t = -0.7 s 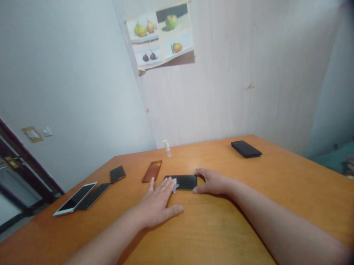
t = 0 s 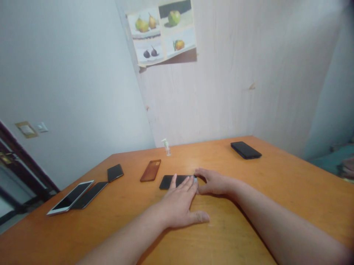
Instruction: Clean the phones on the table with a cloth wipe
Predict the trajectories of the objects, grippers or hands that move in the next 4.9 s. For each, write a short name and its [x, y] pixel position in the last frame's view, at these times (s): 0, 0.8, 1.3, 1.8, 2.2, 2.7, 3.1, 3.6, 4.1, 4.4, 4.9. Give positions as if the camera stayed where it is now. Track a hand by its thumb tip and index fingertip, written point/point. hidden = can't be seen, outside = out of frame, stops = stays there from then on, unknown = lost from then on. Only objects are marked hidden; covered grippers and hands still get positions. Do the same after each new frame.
small white cloth wipe: [195, 181] [188, 192] [164, 183] [179, 187] [182, 186] [169, 179] [194, 185] [173, 179] [192, 179] [171, 180] [189, 180]
left hand: [206, 217]/[201, 182] [196, 222]/[190, 185] [170, 205]/[167, 181] [187, 216]/[181, 184] [194, 219]/[184, 183] [178, 195]/[169, 175] [206, 217]/[197, 181] [179, 192]/[175, 177] [202, 202]/[196, 177] [178, 197]/[173, 178] [196, 208]/[191, 179]
right hand: [197, 192]/[193, 179] [189, 195]/[190, 179] [190, 195]/[191, 181] [192, 195]/[191, 180] [192, 195]/[191, 181] [192, 195]/[191, 180] [193, 194]/[191, 183] [191, 195]/[193, 180] [193, 194]/[195, 181] [192, 194]/[194, 179] [191, 198]/[190, 178]

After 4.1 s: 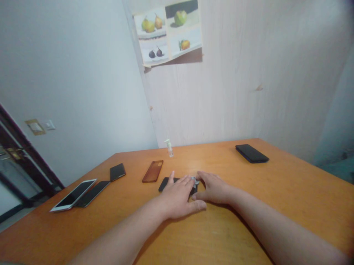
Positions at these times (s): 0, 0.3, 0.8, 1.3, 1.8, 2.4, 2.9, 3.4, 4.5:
small white cloth wipe: [195, 182] [173, 181] [192, 183] [189, 183] [189, 182] [170, 183] [200, 185] [168, 189] hidden
left hand: [205, 206]/[199, 180] [180, 200]/[175, 179] [199, 212]/[194, 182] [196, 208]/[191, 182] [200, 213]/[191, 182] [179, 206]/[172, 181] [214, 221]/[203, 182] [170, 224]/[171, 189] unknown

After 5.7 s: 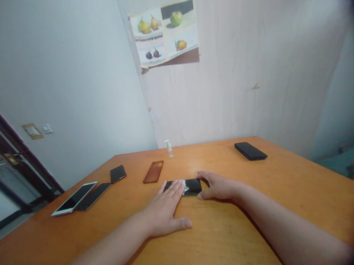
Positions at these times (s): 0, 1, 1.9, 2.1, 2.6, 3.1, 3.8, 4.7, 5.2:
small white cloth wipe: hidden hidden [180, 180] [193, 180] [197, 188] [196, 180] [172, 184] [178, 182] [173, 184]

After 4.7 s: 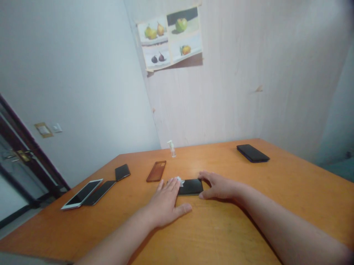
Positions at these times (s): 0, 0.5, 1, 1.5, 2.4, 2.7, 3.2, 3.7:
small white cloth wipe: [180, 182] [175, 183] [202, 182] [170, 182] [178, 185] [179, 183] [184, 181] [182, 181]
left hand: [189, 208]/[183, 181] [183, 208]/[177, 184] [217, 209]/[205, 180] [177, 204]/[172, 182] [183, 211]/[181, 186] [186, 209]/[182, 183] [179, 179]/[182, 176] [178, 186]/[174, 175]
right hand: [202, 198]/[197, 181] [202, 197]/[198, 180] [204, 198]/[197, 183] [203, 198]/[197, 181] [203, 198]/[197, 181] [203, 194]/[197, 179] [206, 182]/[202, 174] [203, 180]/[202, 178]

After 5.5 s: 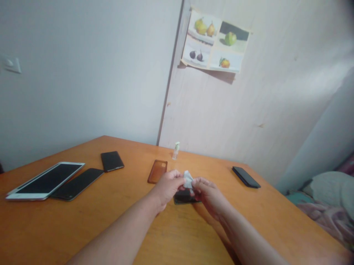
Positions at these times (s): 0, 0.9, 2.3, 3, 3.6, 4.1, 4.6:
small white cloth wipe: [188, 180] [191, 185] [206, 186] [204, 186] [199, 188] [185, 191] [191, 189]
right hand: [193, 182]/[194, 188] [194, 180]/[195, 180] [208, 186]/[208, 188] [204, 184]/[203, 186] [199, 190]/[197, 184] [188, 194]/[184, 186] [187, 195]/[185, 185]

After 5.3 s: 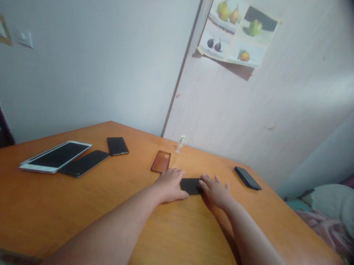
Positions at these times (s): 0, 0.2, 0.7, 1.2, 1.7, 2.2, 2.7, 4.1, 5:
small white cloth wipe: [200, 180] [189, 182] [187, 187] [186, 188] [193, 184] [205, 186] [205, 183] [205, 181] [199, 180]
black smartphone: [195, 186] [196, 185] [195, 185] [196, 184] [194, 181] [193, 180] stops
left hand: [188, 197]/[185, 179] [188, 194]/[185, 179] [188, 195]/[185, 178] [188, 194]/[185, 178] [186, 192]/[183, 179] [183, 191]/[183, 178] stops
right hand: [198, 184]/[196, 178] [191, 189]/[190, 179] [189, 195]/[188, 182] [190, 195]/[189, 182] [194, 192]/[193, 181] [203, 192]/[202, 184] [200, 196]/[201, 186] [204, 190]/[201, 186] [199, 186]/[194, 181]

